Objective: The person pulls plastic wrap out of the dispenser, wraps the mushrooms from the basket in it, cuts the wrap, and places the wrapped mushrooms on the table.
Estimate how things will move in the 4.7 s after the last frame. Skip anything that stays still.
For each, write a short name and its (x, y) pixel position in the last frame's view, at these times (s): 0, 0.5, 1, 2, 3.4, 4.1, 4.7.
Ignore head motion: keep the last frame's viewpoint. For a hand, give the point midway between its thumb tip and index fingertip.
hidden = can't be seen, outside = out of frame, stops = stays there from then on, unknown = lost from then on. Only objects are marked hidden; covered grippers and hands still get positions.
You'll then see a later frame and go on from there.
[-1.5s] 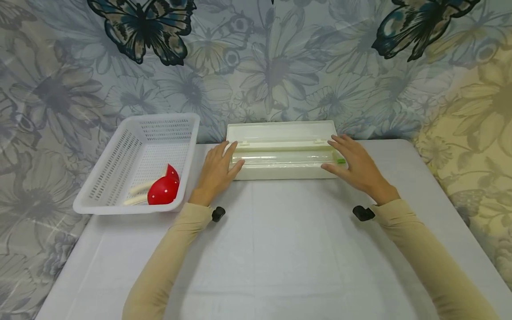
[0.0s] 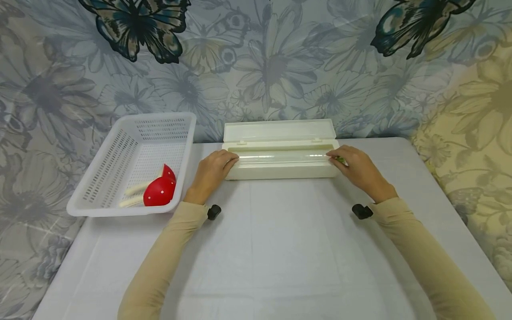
clear plastic wrap sheet: (282, 158) (282, 156) (283, 154) (285, 146) (287, 140) stops
left hand: (243, 159) (244, 157) (244, 153) (241, 137) (237, 124) (238, 119) (237, 115)
right hand: (338, 158) (340, 153) (342, 148) (350, 136) (359, 124) (360, 118) (364, 114)

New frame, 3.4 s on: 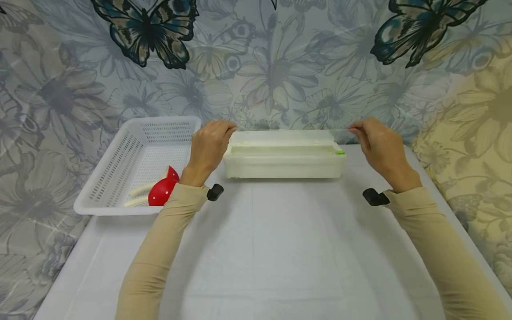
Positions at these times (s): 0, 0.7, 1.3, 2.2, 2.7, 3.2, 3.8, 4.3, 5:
clear plastic wrap sheet: (290, 143) (291, 141) (291, 140) (293, 135) (294, 132) (296, 127) (297, 121) (299, 121) (301, 140)
white plastic wrap dispenser: (284, 157) (285, 163) (285, 164) (286, 166) (285, 166) (286, 167) (287, 167) (287, 168) (288, 173)
left hand: (242, 127) (242, 122) (241, 118) (239, 109) (237, 101) (234, 90) (229, 78) (226, 76) (222, 112)
right hand: (359, 129) (360, 123) (364, 119) (372, 108) (380, 100) (392, 88) (407, 73) (416, 71) (424, 105)

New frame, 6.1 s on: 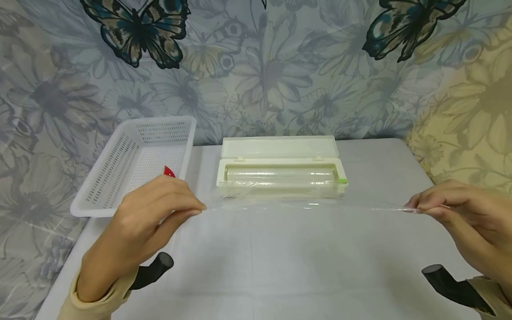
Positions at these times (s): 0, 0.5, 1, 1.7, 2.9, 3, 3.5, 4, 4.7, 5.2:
clear plastic wrap sheet: (296, 195) (294, 231) (291, 245) (286, 245) stops
left hand: (206, 213) (212, 277) (223, 308) (232, 313) (219, 286) (215, 276) (196, 228) (179, 198) (164, 186) (161, 184)
right hand: (437, 210) (415, 265) (391, 289) (366, 296) (362, 305) (362, 306) (361, 307) stops

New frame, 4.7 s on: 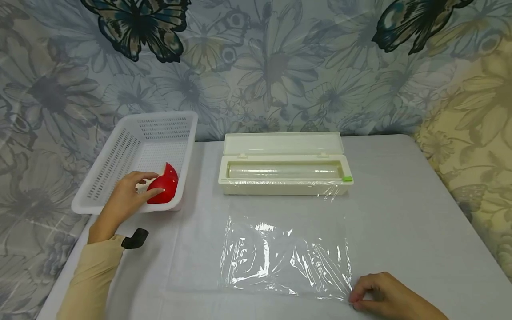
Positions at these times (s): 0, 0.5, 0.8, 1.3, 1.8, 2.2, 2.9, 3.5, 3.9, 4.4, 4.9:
red-capped toy mushroom: (158, 190) (158, 188) (156, 180) (159, 173) (175, 172) (196, 176) (249, 196) (276, 215) (293, 224) (294, 229) (293, 234)
left hand: (165, 184) (162, 182) (158, 175) (162, 169) (178, 171) (202, 179) (254, 200) (284, 218) (300, 230) (304, 233) (300, 242)

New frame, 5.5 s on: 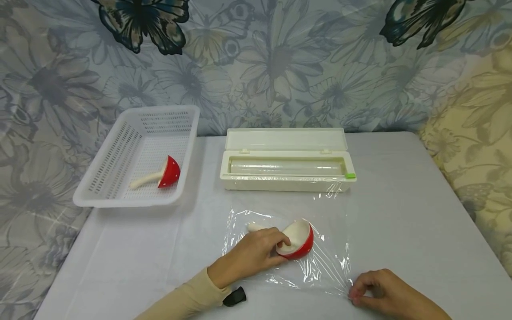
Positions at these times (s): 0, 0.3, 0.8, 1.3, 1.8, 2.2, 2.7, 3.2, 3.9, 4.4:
red-capped toy mushroom: (293, 239) (294, 234) (294, 225) (292, 231) (290, 233) (290, 233) (290, 233) (290, 233) (292, 225) (292, 215)
clear plastic wrap sheet: (287, 244) (287, 243) (288, 244) (287, 242) (287, 241) (287, 241) (288, 240) (290, 235) (289, 218) (287, 209)
left hand: (295, 256) (296, 254) (298, 244) (291, 246) (269, 262) (246, 286) (240, 282) (240, 261) (245, 224) (248, 200)
right hand: (361, 304) (361, 304) (362, 305) (362, 304) (361, 304) (361, 303) (364, 305) (367, 293) (366, 235) (358, 205)

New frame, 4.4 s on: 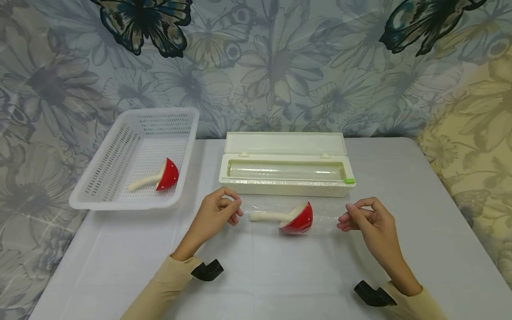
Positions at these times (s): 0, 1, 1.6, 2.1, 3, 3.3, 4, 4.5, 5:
red-capped toy mushroom: (291, 219) (294, 210) (291, 212) (291, 213) (294, 205) (297, 204) (300, 183) (302, 160) (304, 152)
clear plastic wrap sheet: (287, 212) (285, 205) (286, 205) (285, 206) (283, 197) (284, 196) (286, 183) (285, 170) (286, 164)
left hand: (247, 203) (269, 200) (284, 209) (288, 217) (289, 209) (291, 209) (284, 186) (285, 167) (285, 159)
right hand: (358, 210) (321, 200) (311, 207) (304, 216) (306, 211) (307, 205) (311, 184) (313, 162) (314, 153)

